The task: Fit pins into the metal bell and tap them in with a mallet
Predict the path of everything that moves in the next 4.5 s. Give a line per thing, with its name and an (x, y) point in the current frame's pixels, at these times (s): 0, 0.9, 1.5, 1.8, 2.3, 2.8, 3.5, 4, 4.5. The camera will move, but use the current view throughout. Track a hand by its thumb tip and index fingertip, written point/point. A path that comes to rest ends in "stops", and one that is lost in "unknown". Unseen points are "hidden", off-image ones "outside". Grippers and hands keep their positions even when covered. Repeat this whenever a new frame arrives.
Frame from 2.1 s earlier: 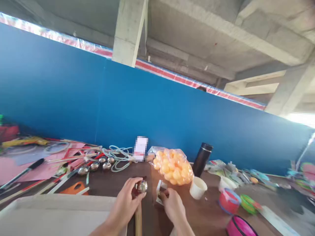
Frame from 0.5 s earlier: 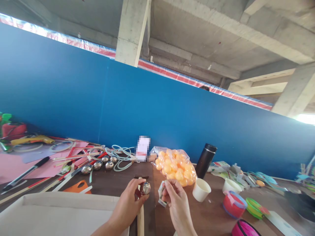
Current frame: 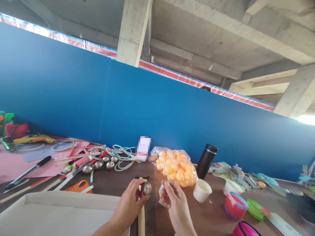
tiny metal pin: (164, 183) (152, 189) (153, 189) (153, 190) stops
left hand: (145, 195)/(147, 182) (146, 196)/(150, 185) (145, 199)/(150, 186) (145, 198)/(150, 186) (145, 199)/(151, 186) (145, 197)/(152, 186) stops
right hand: (166, 183)/(165, 188) (157, 188)/(154, 193) (156, 188)/(155, 193) (156, 189)/(155, 191) (156, 190)/(155, 192) (157, 191)/(158, 195) (156, 191)/(158, 196) stops

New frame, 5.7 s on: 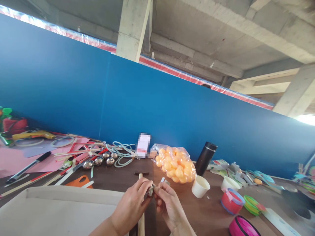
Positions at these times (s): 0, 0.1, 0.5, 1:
left hand: (148, 196)/(154, 185) (148, 196)/(154, 186) (147, 192)/(152, 185) (148, 190)/(150, 180)
right hand: (156, 187)/(159, 193) (156, 187)/(159, 193) (156, 183)/(156, 191) (158, 176)/(152, 182)

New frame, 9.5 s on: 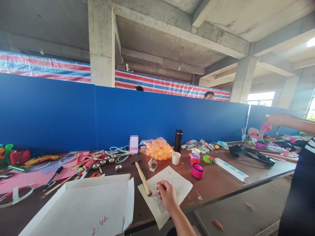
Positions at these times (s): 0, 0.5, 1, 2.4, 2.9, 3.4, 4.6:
round silver metal bell: (118, 168) (118, 168) (118, 168) (137, 161) (134, 157) (130, 156) (129, 156)
small wooden-handled mallet: (142, 177) (142, 177) (142, 177) hidden (139, 170) (140, 172) (140, 162)
right hand: (158, 184)/(157, 186) (157, 182)/(155, 184) (142, 160)/(140, 161) (136, 164)/(137, 159) (141, 164)/(141, 163) (144, 176)/(142, 175) (140, 165)/(140, 162)

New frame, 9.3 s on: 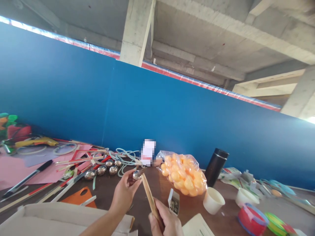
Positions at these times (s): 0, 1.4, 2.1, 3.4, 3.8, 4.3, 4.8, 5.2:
small wooden-handled mallet: (151, 199) (152, 198) (152, 199) (153, 201) (152, 200) (158, 194) (155, 196) (155, 197)
right hand: (153, 214)/(152, 199) (154, 215)/(153, 199) (153, 215)/(153, 199) (153, 214)/(152, 200) (153, 214)/(153, 200) (157, 210)/(157, 196) stops

